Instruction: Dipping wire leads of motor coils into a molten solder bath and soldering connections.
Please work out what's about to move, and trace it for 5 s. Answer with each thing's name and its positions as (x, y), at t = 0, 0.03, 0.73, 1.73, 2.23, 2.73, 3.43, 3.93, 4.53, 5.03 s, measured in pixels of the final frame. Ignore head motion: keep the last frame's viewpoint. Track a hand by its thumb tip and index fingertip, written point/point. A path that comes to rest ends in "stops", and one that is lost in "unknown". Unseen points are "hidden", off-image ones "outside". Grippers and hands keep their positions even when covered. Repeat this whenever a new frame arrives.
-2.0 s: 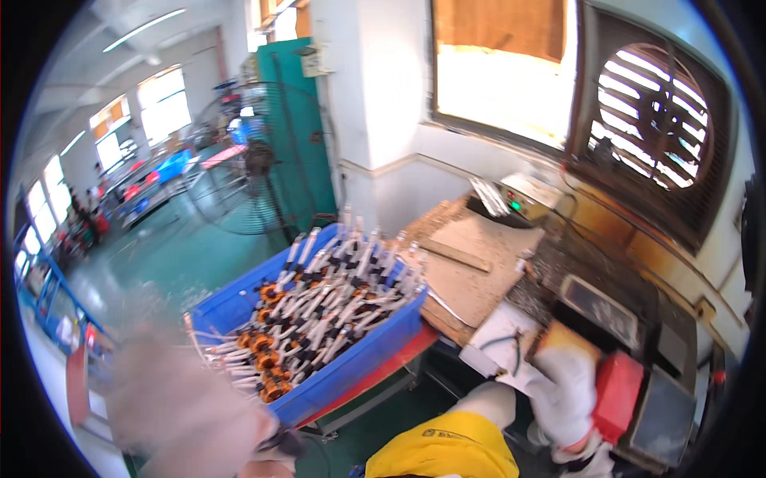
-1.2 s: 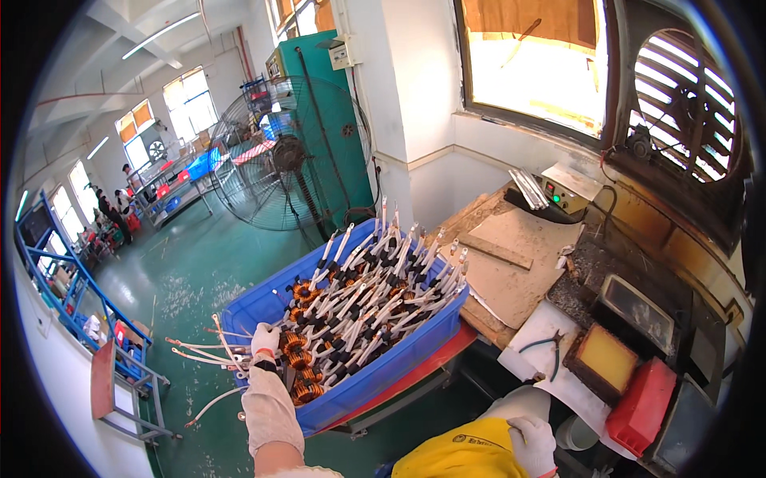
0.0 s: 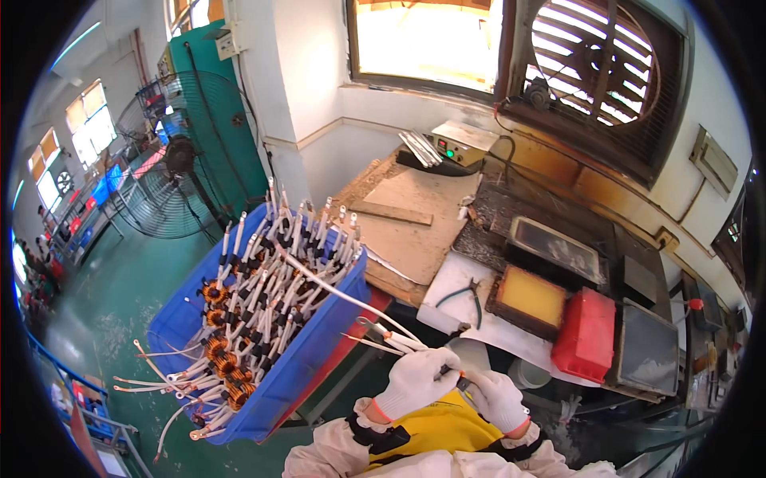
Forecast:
copper toroidal coil with white wire leads: (460, 379) (462, 381) (454, 395) (457, 396) (458, 391) (437, 356) (445, 361) (455, 375) (463, 378) (477, 380)
left hand: (451, 372)/(450, 366) (457, 375)/(456, 368) (407, 367)/(412, 366) (387, 357)/(399, 367) (406, 369)/(419, 372) (411, 344)/(428, 341) (414, 351)/(437, 349) (428, 361)/(452, 363) (438, 365)/(459, 366) (447, 362)/(455, 366)
right hand: (464, 389)/(466, 371) (469, 393)/(472, 375) (444, 411)/(458, 391) (449, 410)/(460, 392) (451, 405)/(461, 386) (473, 420)/(468, 409) (452, 398)/(475, 365) (441, 411)/(478, 358) (449, 398)/(466, 367) (471, 397)/(479, 377)

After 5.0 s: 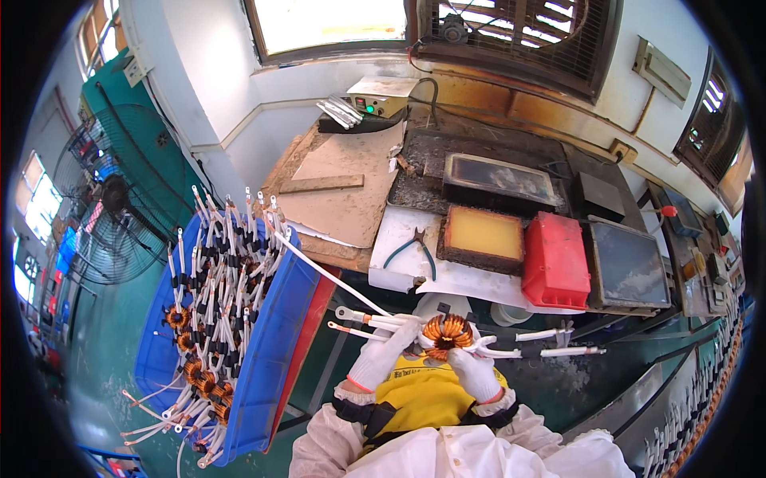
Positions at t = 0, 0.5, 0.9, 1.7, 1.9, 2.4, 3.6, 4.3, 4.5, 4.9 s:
copper toroidal coil with white wire leads: (446, 335) (448, 342) (468, 344) (483, 355) (484, 354) (485, 351) (516, 316) (525, 304) (525, 305) (553, 267)
left hand: (408, 324)/(420, 325) (405, 325)/(417, 324) (364, 306)/(393, 312) (296, 292)/(300, 283) (300, 294)/(301, 289) (348, 297)/(363, 298) (404, 315)/(422, 327) (446, 321)/(456, 328) (454, 325)/(459, 327) (389, 302)/(401, 303)
right hand: (445, 355)/(449, 330) (444, 362)/(450, 334) (461, 368)/(470, 337) (488, 371)/(482, 343) (489, 370)/(480, 343) (489, 365)/(482, 338) (504, 329)/(512, 313) (525, 314)/(528, 302) (515, 314)/(526, 300) (562, 265)/(555, 263)

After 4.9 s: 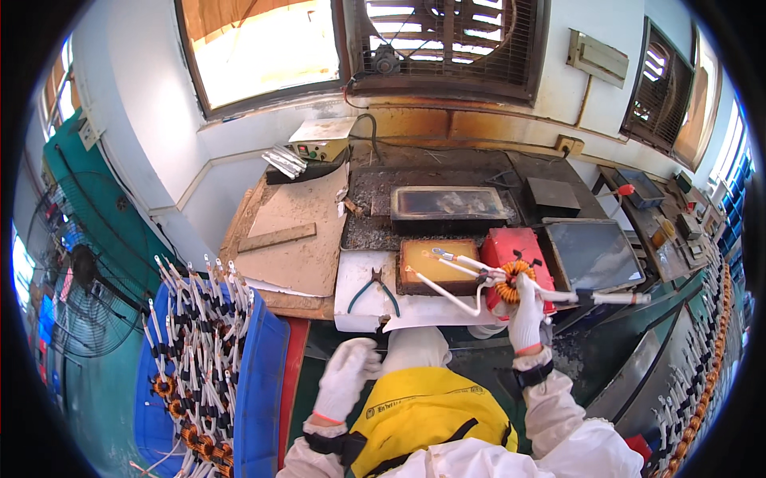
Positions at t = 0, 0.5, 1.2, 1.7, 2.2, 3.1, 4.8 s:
copper toroidal coil with white wire leads: (515, 281) (509, 259) (506, 262) (506, 261) (506, 262) (503, 262) (510, 222)
left hand: (358, 347)/(371, 346) (229, 343)/(224, 339) (468, 286)/(472, 294) (451, 285)/(460, 296) (391, 310)/(403, 315) (231, 343)/(227, 344) (236, 346)/(233, 348)
right hand: (523, 277)/(516, 276) (509, 254)/(507, 256) (508, 263)/(508, 257) (505, 261)/(508, 254) (504, 260)/(508, 258) (496, 263)/(503, 260) (520, 208)/(512, 212)

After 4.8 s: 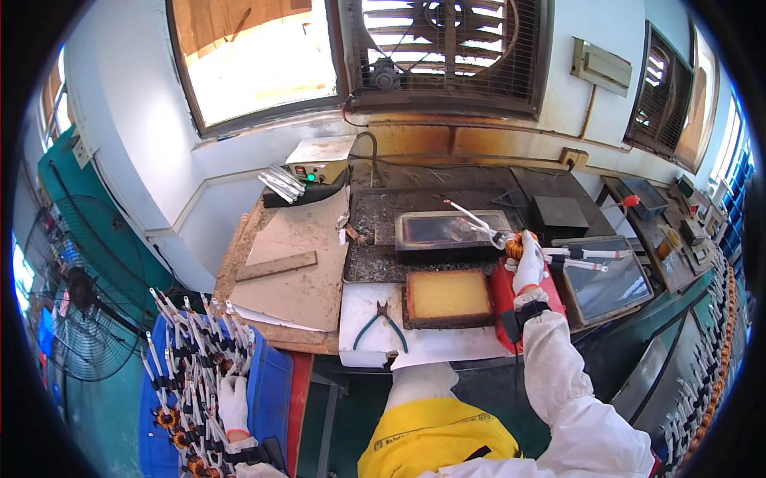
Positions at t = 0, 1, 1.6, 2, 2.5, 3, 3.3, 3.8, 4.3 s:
right hand: (529, 232)/(520, 235) (520, 231)/(512, 236) (520, 232)/(510, 238) (518, 232)/(510, 237) (519, 230)/(510, 236) (516, 232)/(509, 238) (514, 233)/(508, 239) (509, 238)/(505, 241) (501, 240)/(504, 241)

